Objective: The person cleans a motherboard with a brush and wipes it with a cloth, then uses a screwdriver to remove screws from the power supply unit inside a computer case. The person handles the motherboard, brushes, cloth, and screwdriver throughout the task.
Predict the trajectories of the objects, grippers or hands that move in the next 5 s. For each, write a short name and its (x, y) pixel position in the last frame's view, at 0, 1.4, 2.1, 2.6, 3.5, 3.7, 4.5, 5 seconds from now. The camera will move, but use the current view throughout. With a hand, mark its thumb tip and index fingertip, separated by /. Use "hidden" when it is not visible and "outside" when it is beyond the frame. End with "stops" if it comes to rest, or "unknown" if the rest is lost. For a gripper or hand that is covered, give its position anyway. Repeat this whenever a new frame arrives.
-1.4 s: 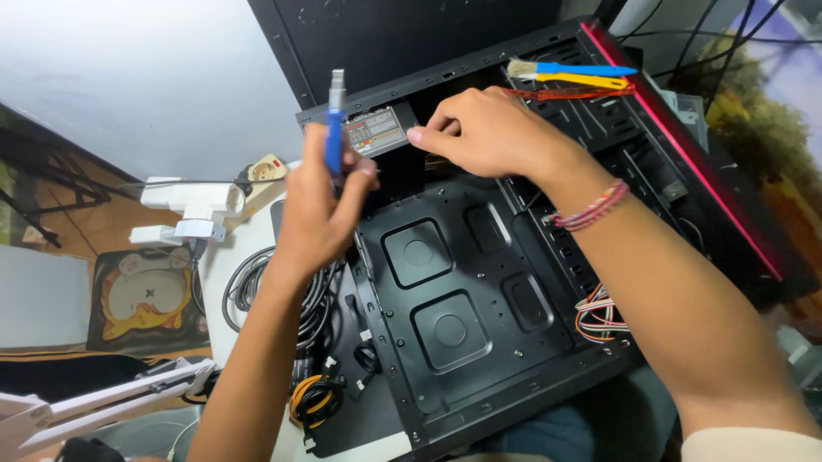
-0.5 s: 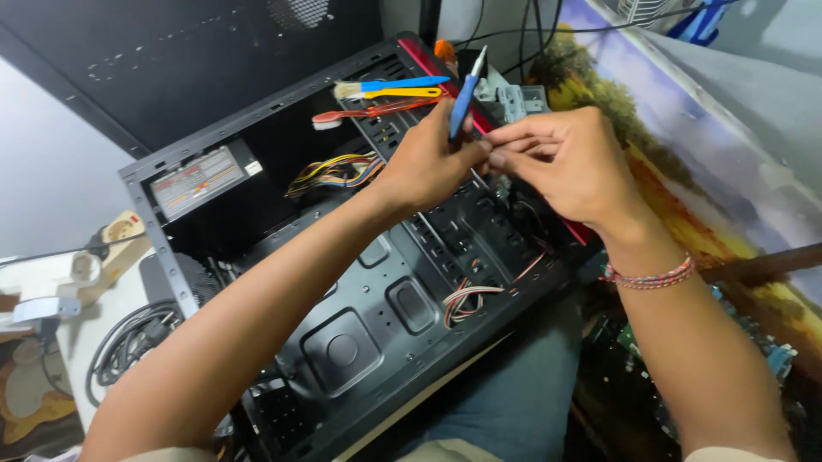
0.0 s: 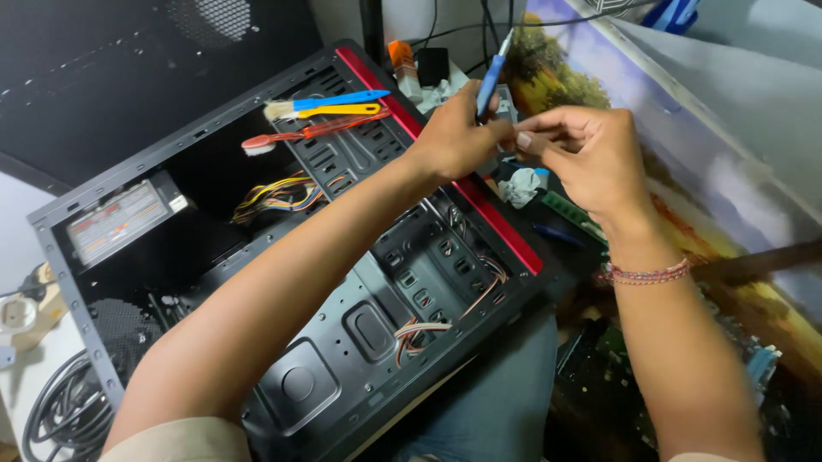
blue screwdriver: (491, 80) (481, 108) (477, 110) (477, 110) hidden hidden hidden (476, 113)
left hand: (510, 127)/(491, 113) (473, 116)/(462, 106) (476, 120)/(458, 107) (475, 121)/(457, 106) (477, 125)/(459, 106) (477, 122)/(459, 104) stops
right hand: (525, 139)/(519, 128) (496, 115)/(498, 113) (504, 136)/(500, 130) (508, 136)/(507, 126) (481, 106)/(480, 103) (484, 107)/(483, 101) (484, 117)/(478, 114) (488, 108)/(484, 100)

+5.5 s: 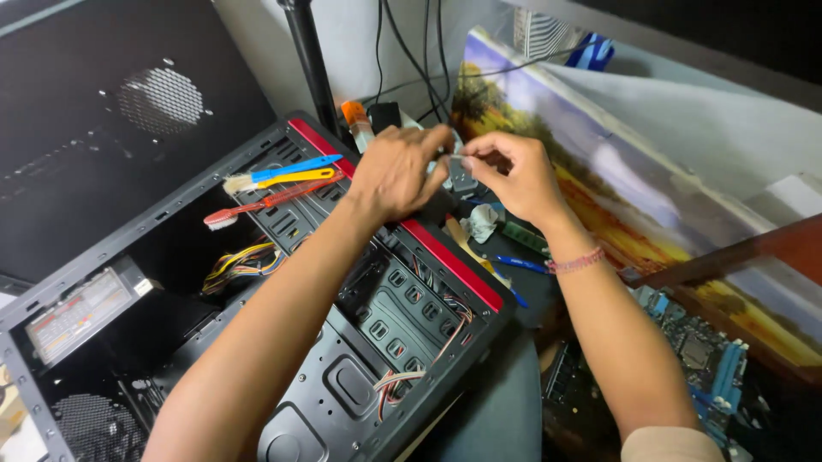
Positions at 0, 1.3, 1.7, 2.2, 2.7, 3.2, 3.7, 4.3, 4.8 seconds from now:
small metal screw: (460, 157) (8, 359) outside outside outside outside outside outside (6, 330)
left hand: (446, 164)/(439, 145) (4, 377)/(18, 368) outside outside outside outside outside outside (5, 354)/outside
right hand: (467, 163)/(465, 155) (155, 336)/(165, 315) (112, 286)/(113, 259) (133, 280)/(137, 242) (126, 283)/(130, 249) (127, 285)/(131, 251) (128, 291)/(133, 252) (134, 298)/(136, 252) (132, 298)/(133, 251)

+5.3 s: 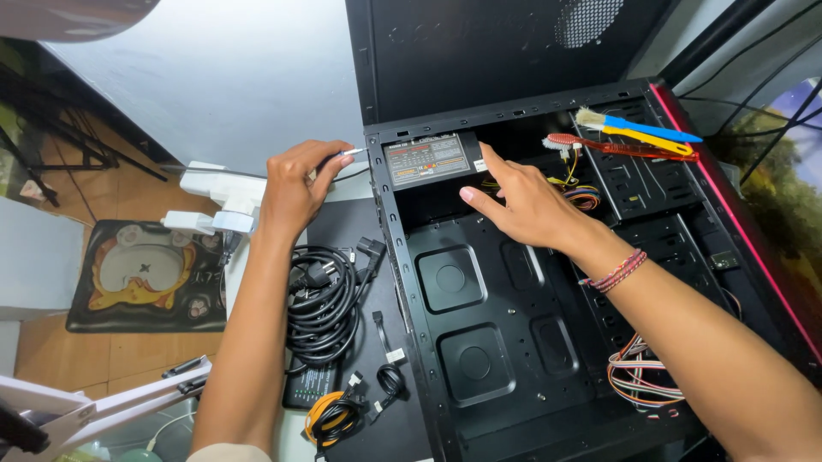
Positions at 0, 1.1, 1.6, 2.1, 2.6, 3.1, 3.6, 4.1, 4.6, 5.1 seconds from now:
left hand: (352, 155)/(348, 147) (348, 154)/(343, 146) (350, 157)/(328, 147) (344, 149)/(329, 141) (343, 142)/(332, 155) (341, 154)/(329, 154) (341, 149)/(330, 157) (342, 154)/(332, 147) (343, 150)/(330, 146) (347, 155)/(330, 155)

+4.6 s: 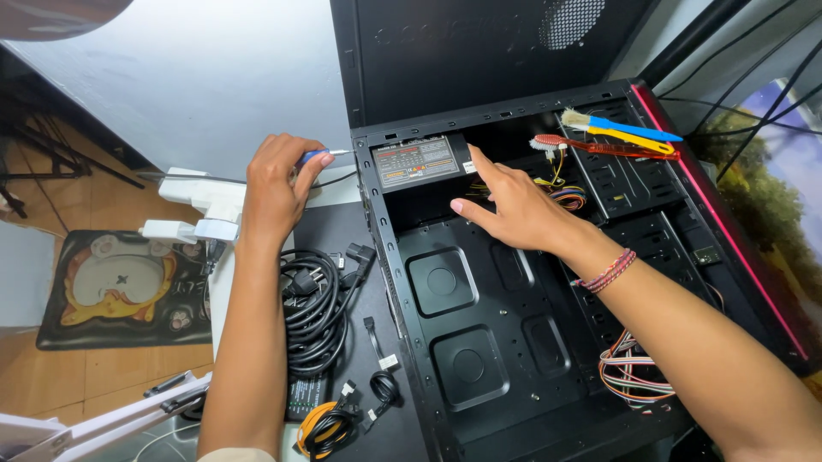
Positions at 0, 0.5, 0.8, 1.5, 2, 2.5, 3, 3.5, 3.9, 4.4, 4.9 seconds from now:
left hand: (332, 156)/(320, 152) (337, 161)/(319, 161) (334, 165)/(318, 159) (335, 163)/(325, 158) (335, 156)/(325, 161) (332, 169)/(318, 162) (327, 149)/(314, 158) (327, 164)/(314, 166) (327, 152)/(319, 172) (328, 163)/(311, 163) (324, 157)/(315, 161)
right hand: (455, 205)/(467, 141) (454, 202)/(461, 139) (455, 169)/(461, 143) (436, 197)/(436, 165) (434, 197)/(435, 163) stops

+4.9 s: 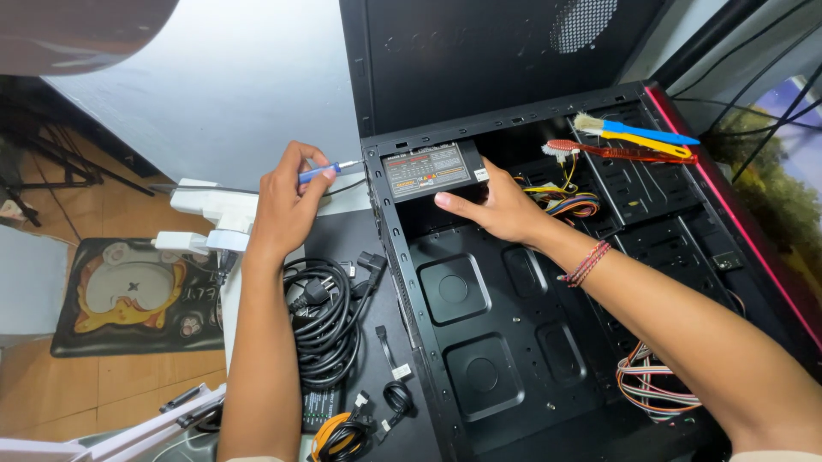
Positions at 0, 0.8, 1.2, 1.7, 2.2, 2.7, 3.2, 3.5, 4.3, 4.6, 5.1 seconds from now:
left hand: (329, 166)/(320, 171) (332, 165)/(322, 166) (335, 166)/(320, 164) (325, 156)/(320, 175) (324, 165)/(316, 169) (319, 161)/(323, 184) (317, 160)/(323, 187) (318, 161)/(323, 187) (331, 176)/(323, 173) stops

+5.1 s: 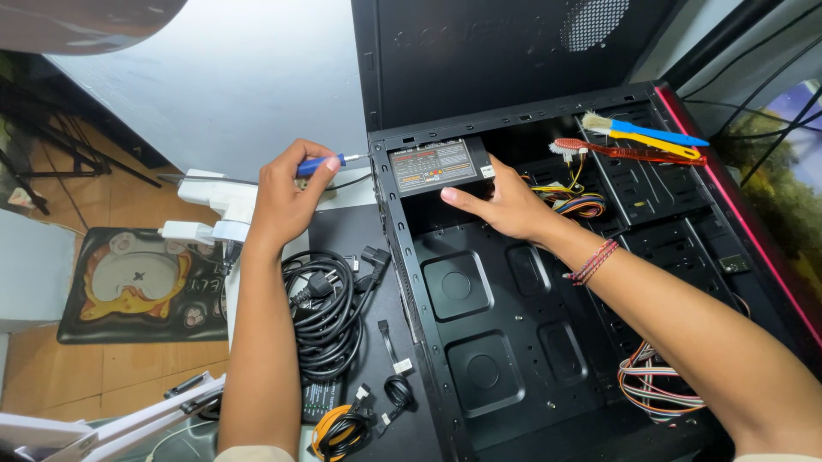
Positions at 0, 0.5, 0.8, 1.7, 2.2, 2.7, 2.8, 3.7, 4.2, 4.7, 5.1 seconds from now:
blue screwdriver: (319, 164) (319, 169) (321, 170) (327, 163) (333, 161) (342, 159) (341, 159) (365, 167) (485, 203) (636, 214) (733, 226)
left hand: (336, 162)/(329, 162) (327, 149)/(329, 175) (328, 150)/(331, 174) (364, 164)/(356, 155) (363, 156)/(357, 159) (359, 153)/(354, 165) (357, 151)/(353, 165) (380, 168)/(373, 163) (498, 217)/(487, 197) (625, 234)/(631, 208) (719, 247)/(729, 216)
right hand: (446, 195)/(448, 162) (446, 195)/(447, 163) (446, 196)/(448, 163) (443, 198)/(444, 164) (441, 197)/(442, 163) (440, 198)/(442, 164) (439, 197)/(442, 164) (449, 213)/(460, 177) (504, 232)/(488, 216) (647, 227)/(624, 227) (743, 245)/(725, 240)

